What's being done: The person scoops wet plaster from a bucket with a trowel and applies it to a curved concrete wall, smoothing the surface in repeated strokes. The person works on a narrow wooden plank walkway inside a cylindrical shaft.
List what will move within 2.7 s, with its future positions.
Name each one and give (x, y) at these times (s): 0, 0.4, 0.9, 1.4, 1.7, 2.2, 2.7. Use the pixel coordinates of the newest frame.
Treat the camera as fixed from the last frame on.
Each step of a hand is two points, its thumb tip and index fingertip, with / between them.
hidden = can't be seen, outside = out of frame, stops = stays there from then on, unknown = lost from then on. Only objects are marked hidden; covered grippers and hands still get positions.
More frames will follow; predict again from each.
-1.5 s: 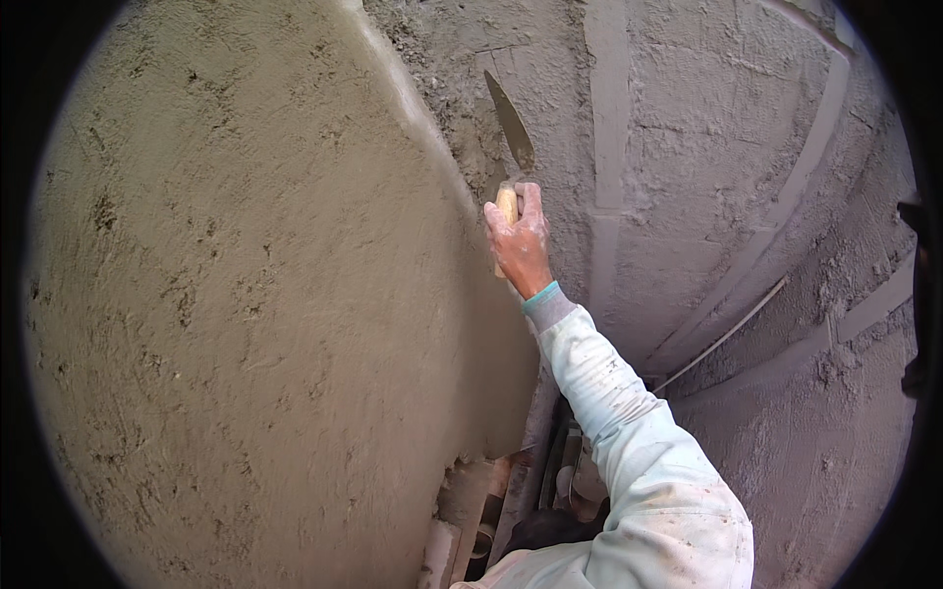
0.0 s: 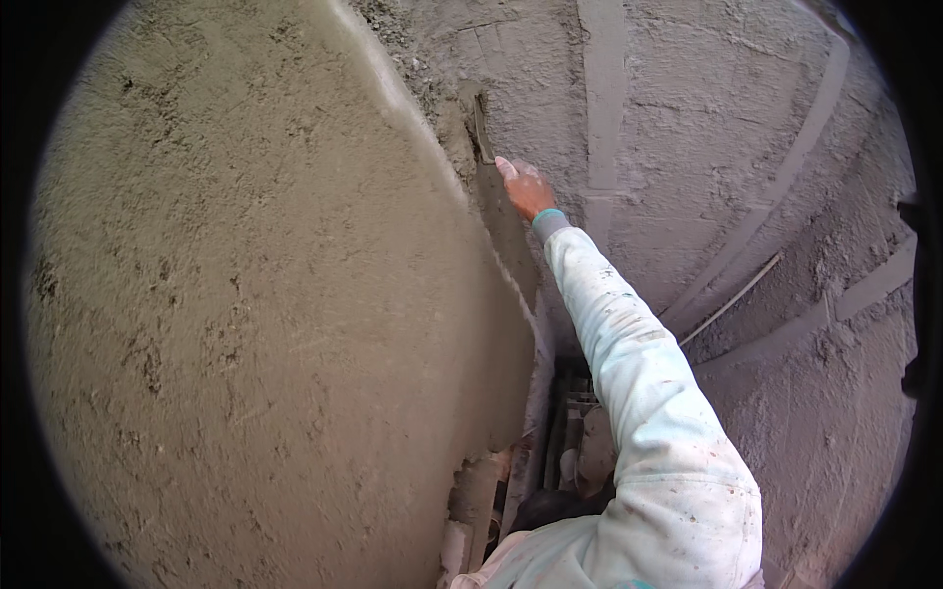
pointed steel trowel with wooden handle: (485, 144) (484, 155) (508, 165) (493, 181) (489, 126) (507, 201) (485, 162)
right hand: (499, 159)/(509, 166) (510, 177)/(515, 189) (527, 175)/(547, 176) (516, 190)/(518, 215) (511, 140)/(522, 144) (516, 212)/(525, 215) (496, 178)/(508, 199)

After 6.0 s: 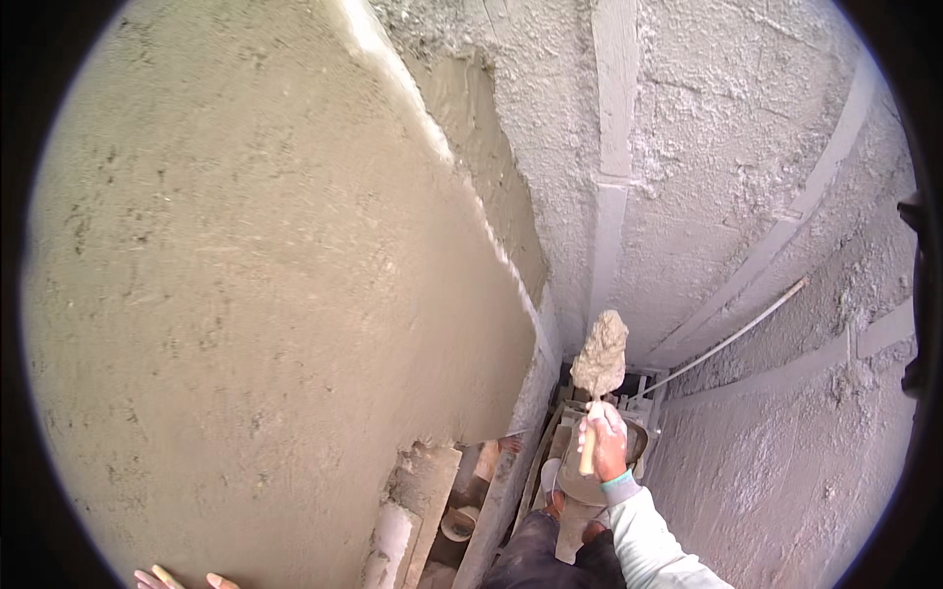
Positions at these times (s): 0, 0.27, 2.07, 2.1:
pointed steel trowel with wooden handle: (600, 374) (619, 205) (504, 336) (526, 361)
left hand: (215, 575)/(154, 563) (214, 574)/(159, 560) (198, 565)/(146, 563) (198, 562)/(145, 557)
right hand: (594, 429)/(588, 423) (569, 241)/(584, 236) (526, 353)/(520, 367) (549, 389)/(541, 398)

